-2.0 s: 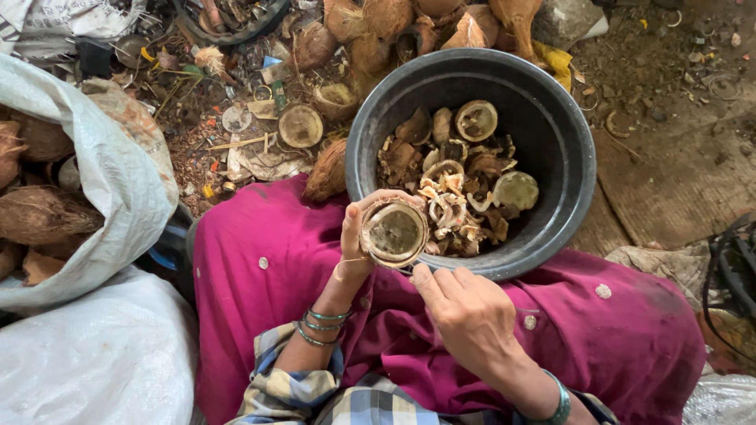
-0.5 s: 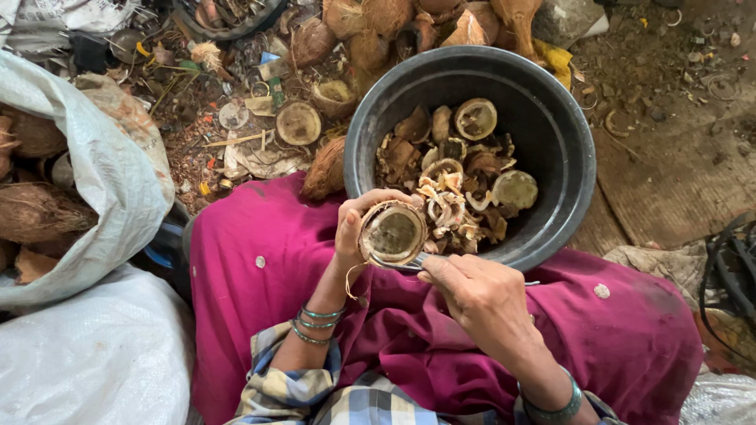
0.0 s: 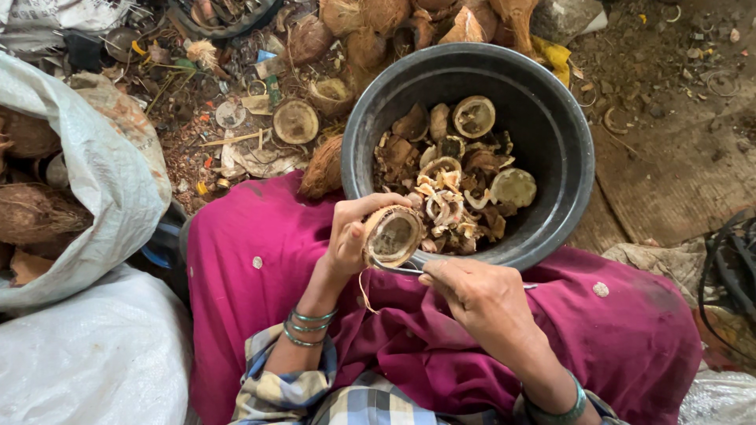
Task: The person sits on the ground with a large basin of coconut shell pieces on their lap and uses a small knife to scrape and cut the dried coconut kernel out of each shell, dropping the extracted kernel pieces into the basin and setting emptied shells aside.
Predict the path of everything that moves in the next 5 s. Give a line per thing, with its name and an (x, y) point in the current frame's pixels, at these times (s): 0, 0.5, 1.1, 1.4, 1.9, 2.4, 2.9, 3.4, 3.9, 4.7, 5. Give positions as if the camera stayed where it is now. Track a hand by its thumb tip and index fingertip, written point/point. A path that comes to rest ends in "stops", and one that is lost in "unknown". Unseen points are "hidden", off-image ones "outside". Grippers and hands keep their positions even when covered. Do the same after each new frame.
small knife: (413, 272) (414, 270) (419, 270) (413, 276) (406, 264) (418, 243) (414, 263) (419, 259) (468, 205) (481, 189) (474, 190)
coconut half shell: (391, 235) (387, 228) (388, 233) (389, 238) (387, 223) (391, 197) (392, 226) (397, 210) (371, 184) (124, 126) hidden
cup-shaped dried coconut kernel: (393, 236) (391, 229) (391, 233) (392, 240) (390, 223) (395, 197) (395, 227) (401, 212) (442, 230) stops
left hand: (355, 228)/(405, 202) (376, 221)/(392, 195) (338, 218)/(400, 196) (340, 225)/(402, 204) (359, 203)/(393, 189) (362, 176)/(389, 161) (351, 200)/(407, 193) (377, 191)/(398, 178) (335, 168)/(363, 158) (90, 119)/(88, 81) unknown
right hand: (428, 287)/(427, 269) (426, 280)/(431, 280) (435, 281)/(438, 271) (432, 293)/(427, 277) (425, 277)/(418, 270) (432, 256)/(432, 250) (438, 284)/(427, 270) (433, 268)/(426, 251) (478, 224)/(484, 224) (491, 200)/(500, 194) (486, 199)/(494, 192)

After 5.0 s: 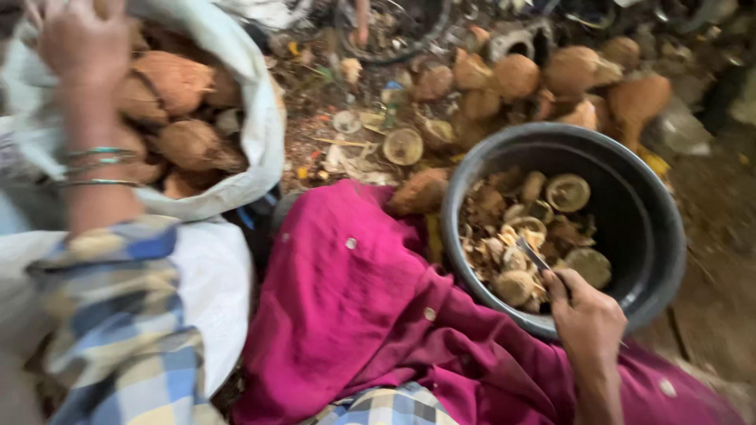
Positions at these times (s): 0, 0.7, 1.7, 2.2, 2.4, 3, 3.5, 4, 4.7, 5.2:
small knife: (537, 261) (574, 260) (586, 274) (602, 281) (598, 279) (590, 257) (580, 263) (579, 279) (573, 280) (568, 263)
shell fragment with fibre tuft: (350, 70) (350, 70) (350, 70) (334, 67) (331, 58) hidden hidden hidden hidden hidden
deep fibrous coconut shell: (432, 83) (432, 83) (432, 83) (432, 83) (432, 83) (432, 83) (432, 83) (432, 83) (425, 83) (400, 91)
right hand: (548, 273)/(556, 270) (580, 274)/(588, 281) (588, 289)/(596, 294) (603, 299)/(609, 305) (600, 295)/(605, 299) (594, 273)/(602, 277) (585, 278)/(594, 281) (584, 294)/(590, 297) (578, 296)/(584, 299) (572, 275)/(579, 277)

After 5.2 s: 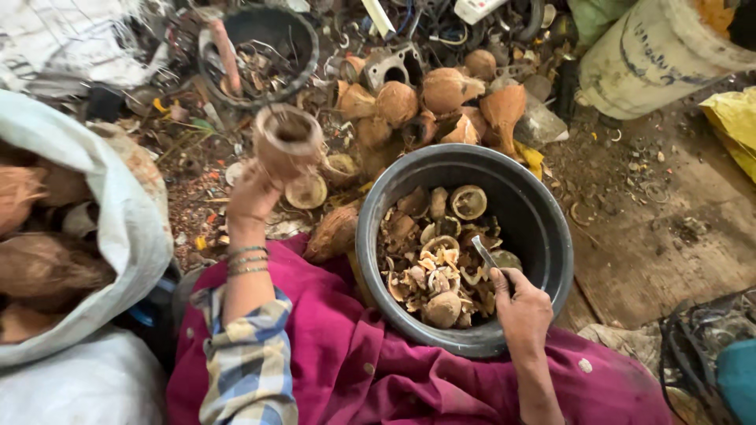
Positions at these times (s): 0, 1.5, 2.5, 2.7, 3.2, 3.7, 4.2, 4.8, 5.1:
small knife: (488, 259) (464, 291) (417, 328) (420, 326) (426, 320) (418, 338) (419, 332) (420, 315) (408, 318)
deep fibrous coconut shell: (288, 141) (413, 272) (417, 279) (421, 273) (414, 275) (427, 286) (417, 279) (409, 273) (417, 277)
left hand: (269, 163)/(284, 149) (349, 225)/(386, 224) (370, 233)/(394, 232) (369, 234)/(388, 231) (369, 229)/(394, 234) (386, 236)/(412, 246) (380, 237)/(400, 241) (367, 231)/(393, 235) (369, 233)/(397, 239)
right hand: (493, 269)/(500, 268) (469, 310)/(460, 286) (445, 345)/(434, 332) (446, 326)/(435, 317) (443, 333)/(448, 328) (439, 348)/(442, 344) (440, 338)/(441, 342) (437, 329)/(442, 332) (420, 331)/(438, 341)

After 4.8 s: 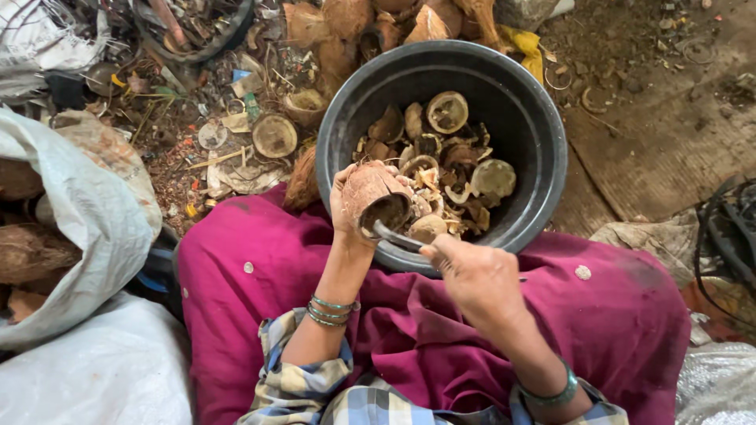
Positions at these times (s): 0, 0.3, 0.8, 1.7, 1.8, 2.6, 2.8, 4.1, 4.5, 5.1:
small knife: (408, 242) (397, 247) (400, 248) (413, 239) (412, 240) (421, 236) (396, 248) (466, 223) (434, 233) (452, 204)
deep fibrous coconut shell: (376, 201) (377, 205) (380, 205) (387, 199) (382, 204) (370, 195) (362, 208) (358, 196) (359, 203) (364, 174)
left hand: (351, 166)/(377, 165) (350, 168)/(379, 168) (351, 173)/(376, 167) (351, 160)/(376, 166) (356, 160)/(369, 164) (339, 156)/(362, 160) (336, 162)/(360, 167) (327, 155)/(350, 157) (331, 156)/(356, 160) (317, 158)/(355, 150)
right hand: (426, 254)/(434, 255) (410, 258)/(431, 265) (416, 257)/(432, 260) (427, 250)/(427, 241) (434, 250)/(428, 245) (438, 246)/(440, 245) (411, 261)/(426, 266) (480, 245)/(474, 220) (460, 252)/(458, 233) (473, 224)/(474, 212)

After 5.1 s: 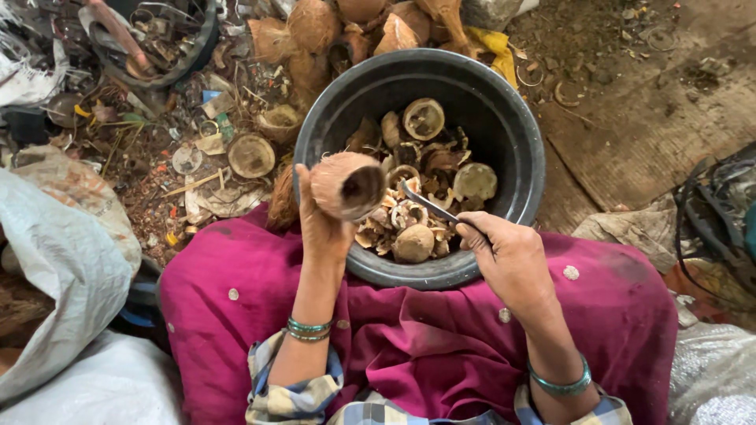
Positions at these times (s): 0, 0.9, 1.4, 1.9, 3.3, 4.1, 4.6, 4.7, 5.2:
small knife: (437, 210) (420, 229) (415, 243) (422, 242) (412, 226) (385, 205) (409, 204) stops
deep fibrous coconut shell: (347, 185) (354, 185) (363, 198) (377, 199) (371, 182) (348, 165) (377, 172) (378, 174) (380, 186)
left hand: (298, 174)/(336, 162) (304, 171)/(338, 157) (323, 161)/(355, 161) (344, 166)/(363, 161) (325, 153)/(341, 153) (305, 144)/(316, 140) (337, 131)/(359, 140) (335, 131)/(357, 142) (348, 143)/(373, 148)
right hand: (459, 228)/(459, 216) (445, 246)/(438, 227) (446, 259)/(429, 237) (451, 255)/(437, 239) (440, 239)/(429, 235) (413, 220)/(411, 221) (420, 212)/(425, 219) (423, 211)/(427, 225) (432, 216)/(438, 216)

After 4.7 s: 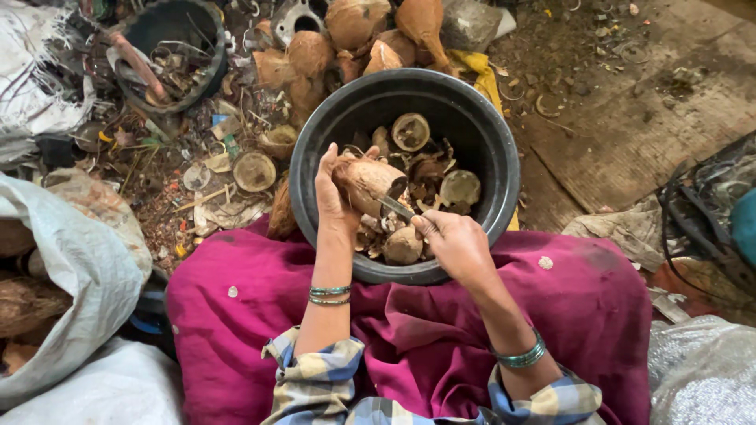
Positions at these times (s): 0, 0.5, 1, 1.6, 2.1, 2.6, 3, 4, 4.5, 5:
small knife: (402, 210) (403, 210) (397, 227) (399, 227) (388, 214) (407, 215) (398, 210) (404, 204) (429, 188) (395, 222)
deep fibrous coconut shell: (372, 185) (377, 198) (370, 195) (363, 191) (366, 181) (378, 187) (381, 199) (398, 201) stops
elongated dried coconut kernel: hidden hidden hidden (385, 189) (374, 175) (390, 183) (395, 198) (426, 200) (423, 198) (420, 196)
left hand: (331, 146)/(352, 155) (345, 158)/(369, 162) (329, 155)/(355, 163) (323, 163)/(340, 162) (332, 171)/(349, 157) (346, 168)/(364, 160) (354, 168)/(369, 166) (365, 165)/(379, 170) (370, 164)/(384, 170) (367, 166)/(377, 170)
right hand: (414, 218)/(420, 231) (423, 221)/(429, 222) (430, 243)/(423, 235) (425, 240)/(417, 236) (412, 230)/(410, 229) (433, 226)/(438, 225) (404, 229)/(405, 219) (409, 224)/(410, 229) (422, 222)/(414, 219) (401, 233)/(406, 216)

